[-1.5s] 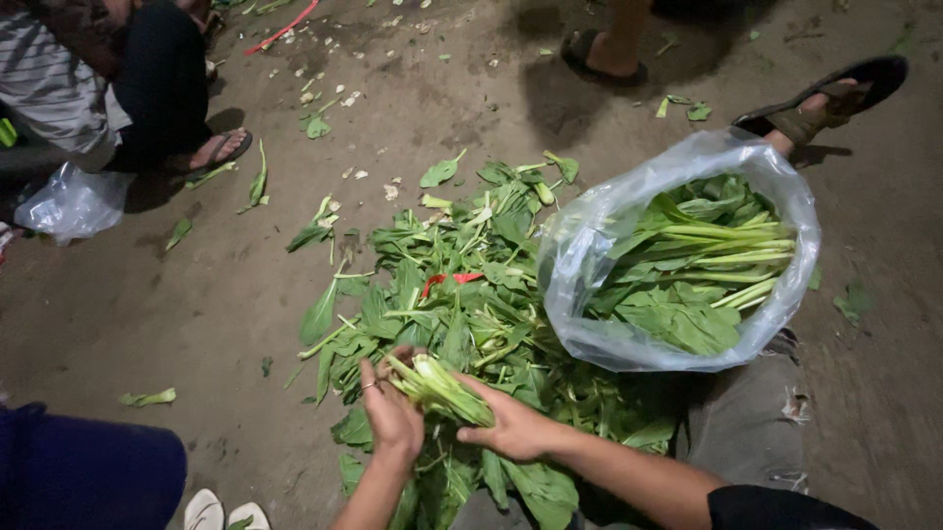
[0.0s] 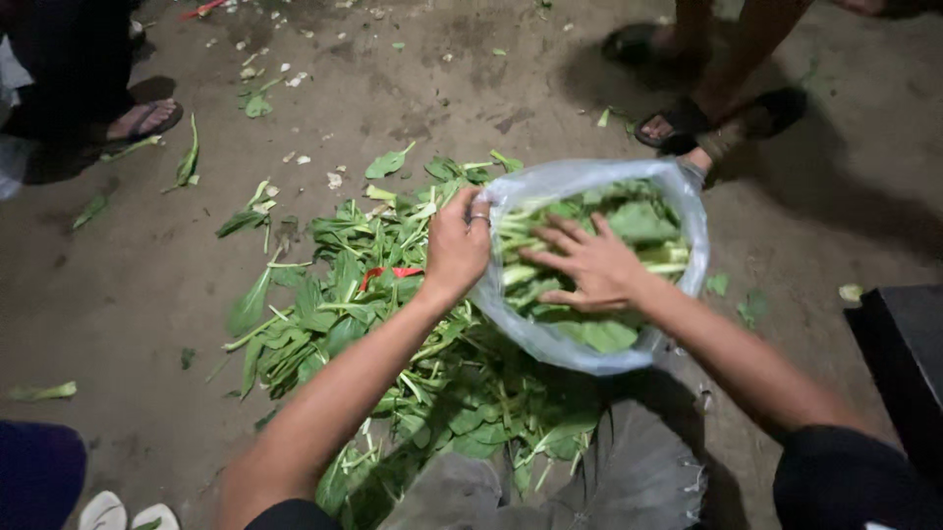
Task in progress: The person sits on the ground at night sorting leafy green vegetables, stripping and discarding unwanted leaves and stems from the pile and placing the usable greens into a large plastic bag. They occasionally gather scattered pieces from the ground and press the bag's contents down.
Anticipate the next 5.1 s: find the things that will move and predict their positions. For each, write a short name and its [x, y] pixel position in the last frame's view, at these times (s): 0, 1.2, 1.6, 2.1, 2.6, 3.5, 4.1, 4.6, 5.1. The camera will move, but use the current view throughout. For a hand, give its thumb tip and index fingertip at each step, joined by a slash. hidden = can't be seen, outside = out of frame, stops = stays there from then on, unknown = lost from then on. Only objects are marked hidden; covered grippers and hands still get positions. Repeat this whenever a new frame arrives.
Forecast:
large clear plastic bag of greens: [589, 265] [557, 279] [527, 276] stops
red plastic tie strap: [390, 274] [390, 274] [390, 274] [390, 274] [390, 274] [390, 274] [390, 274] [390, 274] [322, 352]
pile of loose leaves and stems: [398, 317] [378, 339] [374, 345] [377, 334] [380, 339] [370, 325] [368, 336] [372, 351] [372, 354]
left hand: [482, 198]/[487, 192] [480, 361]/[457, 333] [513, 429]/[483, 364] [469, 371]/[470, 328] [331, 355]/[306, 365] [326, 338]/[308, 319] [352, 352]/[348, 332] [369, 362]/[368, 345] [361, 389]/[335, 387]
right hand: [545, 296]/[525, 244] [565, 389]/[548, 368] [520, 389]/[518, 380] [537, 351]/[539, 348] [524, 368]/[528, 352] [429, 304]/[478, 266] [366, 439]/[366, 400] [467, 392]/[458, 361] [486, 400]/[494, 377]

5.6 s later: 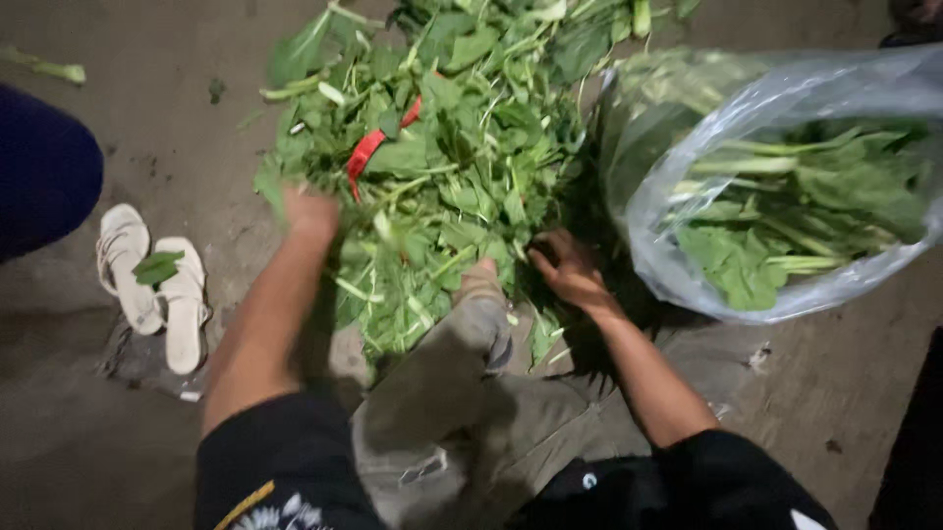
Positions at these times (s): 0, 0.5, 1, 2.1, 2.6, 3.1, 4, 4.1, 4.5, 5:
red plastic tie strap: [368, 147] [409, 129] [222, 158] [164, 202] stops
pile of loose leaves and stems: [435, 169] [435, 169] [435, 169] [417, 149] [419, 167] [442, 179] [439, 182] [429, 176] [441, 152] [441, 152]
left hand: [348, 222]/[327, 204] [409, 151]/[390, 138] [136, 136]/[131, 124] [432, 294]/[424, 287] [445, 199]/[438, 178] [518, 295]/[526, 277] [590, 432]/[602, 434] [580, 404]/[594, 408] [507, 283]/[523, 294] [487, 241]/[501, 232]
right hand: [527, 249]/[534, 233] [536, 236]/[548, 218] [536, 241]/[545, 224] [427, 204]/[419, 175] [528, 275]/[536, 236] [548, 323]/[547, 302] [498, 298]/[495, 274] [491, 303]/[486, 271] [528, 261]/[530, 241] [537, 321]/[536, 298]

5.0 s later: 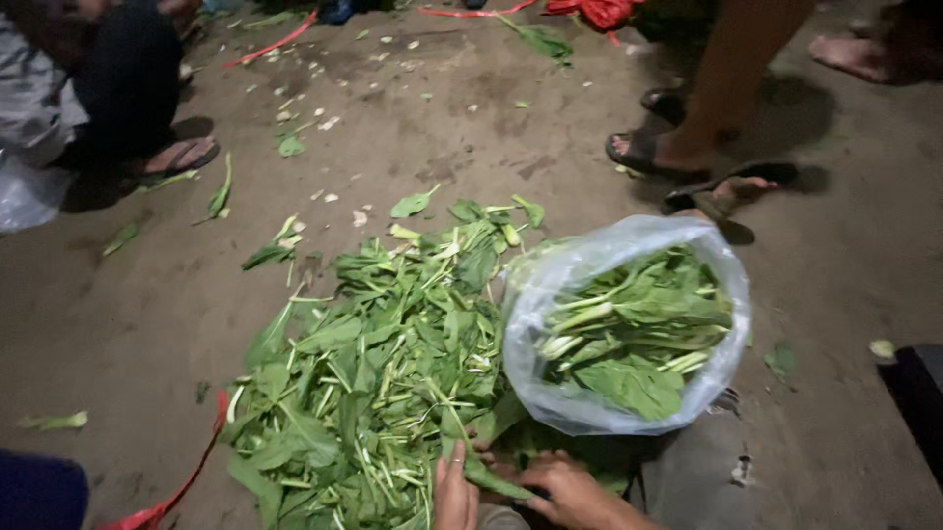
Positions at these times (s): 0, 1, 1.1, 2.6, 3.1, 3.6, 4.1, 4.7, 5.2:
small bunch of long-stemmed greens: hidden hidden hidden hidden [473, 499] [516, 498] [527, 464] [525, 418] [599, 448]
left hand: [457, 440]/[469, 427] [499, 482]/[494, 465] [505, 482]/[500, 464] [398, 372]/[360, 331] [384, 426]/[367, 415] [477, 510]/[481, 482] [481, 462]/[479, 449] [516, 467]/[512, 454] [430, 442]/[432, 430]
right hand: [529, 505]/[519, 480] [556, 487]/[538, 467] [547, 469]/[538, 452] [559, 482]/[557, 453] [538, 491]/[543, 457] [561, 476]/[551, 469] [552, 490]/[538, 481] [526, 450]/[523, 441] [612, 464]/[600, 442]

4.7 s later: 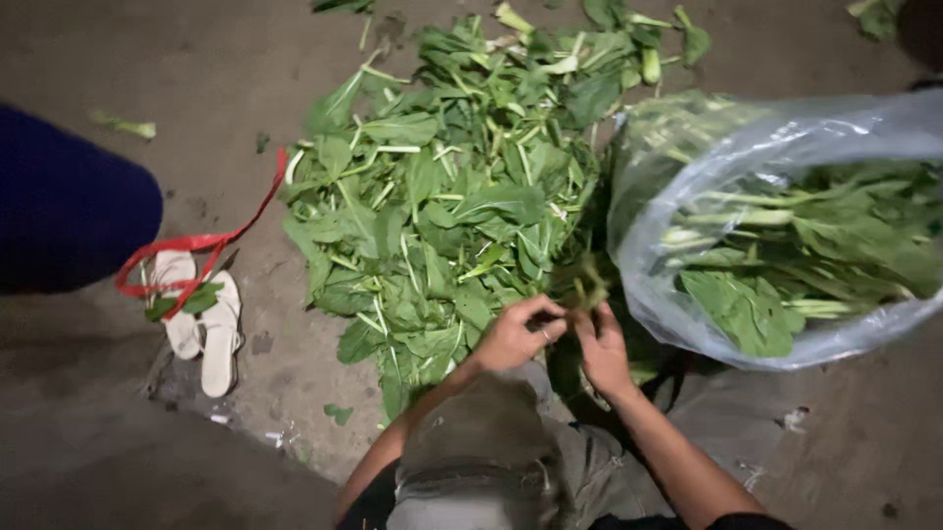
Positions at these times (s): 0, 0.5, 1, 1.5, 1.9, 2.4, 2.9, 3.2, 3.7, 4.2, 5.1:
small bunch of long-stemmed greens: [586, 284] [667, 349] [592, 364] [589, 360] [588, 361] [584, 363] [580, 367] [580, 367] [573, 373] stops
slender leafy green stalk: hidden hidden hidden hidden hidden hidden hidden hidden [428, 190] [418, 220] [436, 196]
pile of loose leaves and stems: [442, 213] [442, 213] [442, 213] [442, 213] [442, 213] [442, 213] [447, 197] stops
left hand: [563, 328]/[563, 315] [485, 274]/[489, 263] [420, 211]/[412, 216] [314, 216]/[331, 225] [440, 203]/[426, 195] [470, 259]/[461, 246] [419, 221]/[431, 247] [411, 214]/[425, 226] [404, 216]/[420, 217] [429, 215]/[429, 211] [441, 217]/[430, 206]
right hand: [576, 314]/[575, 304] [674, 369]/[671, 345] [598, 378]/[597, 349] [593, 370]/[592, 355] [592, 373]/[592, 357] [586, 375]/[586, 357] [579, 377]/[576, 360] [578, 377]/[574, 358] [569, 382]/[565, 359] stops

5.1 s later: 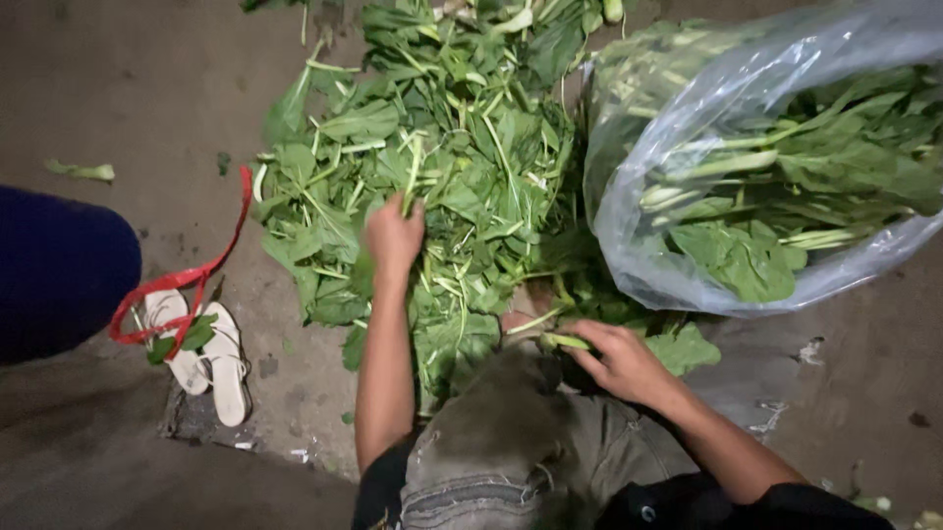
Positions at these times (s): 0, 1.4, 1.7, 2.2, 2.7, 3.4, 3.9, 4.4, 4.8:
large clear plastic bag of greens: [766, 165] [766, 165] [766, 165] [766, 165] [766, 165] [766, 165] [766, 165] [766, 165] [785, 129]
small bunch of long-stemmed greens: [572, 342] [523, 263] [465, 259] [509, 297] outside [799, 12] [781, 24] [800, 59] [781, 30]
left hand: [419, 205]/[406, 195] [520, 283]/[520, 271] [465, 250]/[470, 249] [472, 322]/[493, 258] [561, 308]/[557, 271] [554, 317]/[545, 276] [551, 315]/[541, 277] [558, 320]/[554, 280] [551, 308]/[540, 275]
right hand: [572, 351]/[562, 330] [514, 281]/[519, 241] [499, 307]/[527, 226] [532, 323]/[521, 276] outside [826, 44]/outside [809, 30]/[814, 15] [803, 95]/[848, 9] [674, 225]/[708, 139]

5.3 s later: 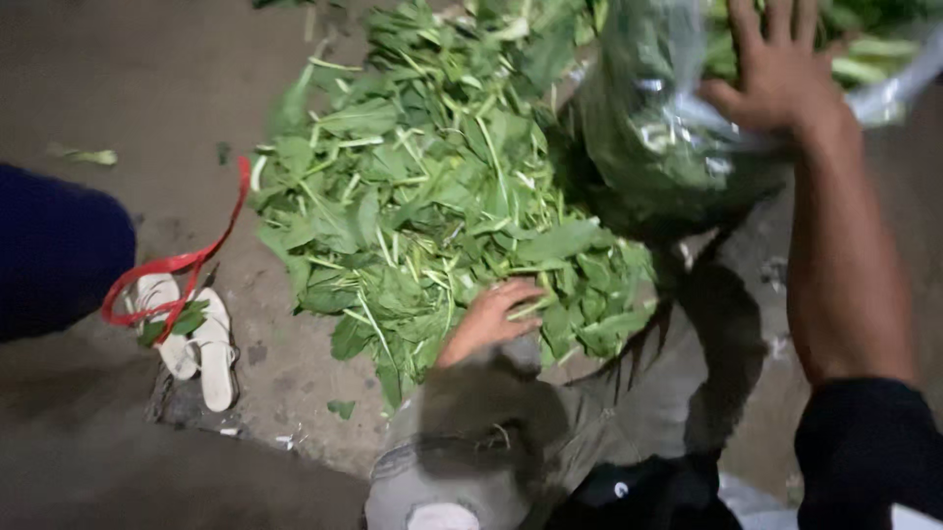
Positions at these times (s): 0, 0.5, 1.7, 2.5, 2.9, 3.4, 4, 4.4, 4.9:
large clear plastic bag of greens: [744, 96] [750, 123] [736, 134] stops
leafy stalk with thick white base: hidden hidden hidden hidden hidden [319, 256] [381, 322] [393, 315] [452, 312]
pile of loose leaves and stems: [427, 199] [420, 199] [415, 188] [408, 180] [403, 185] [409, 201] [414, 177] [408, 169] [415, 189]
left hand: [542, 324]/[546, 291] [571, 304]/[587, 300] [408, 281]/[384, 271] [460, 302]/[441, 283] [443, 271]/[461, 251] [330, 265]/[289, 263] [359, 296]/[331, 280] [379, 293]/[364, 277] [436, 281]/[410, 248]
right hand: [702, 97]/outside [706, 129]/[741, 39] [511, 260]/[525, 213] [491, 271]/[483, 257] [484, 268]/[477, 250] [557, 258]/[581, 216] [431, 271]/[391, 255] [466, 219]/[458, 194] [560, 194]/[532, 195]

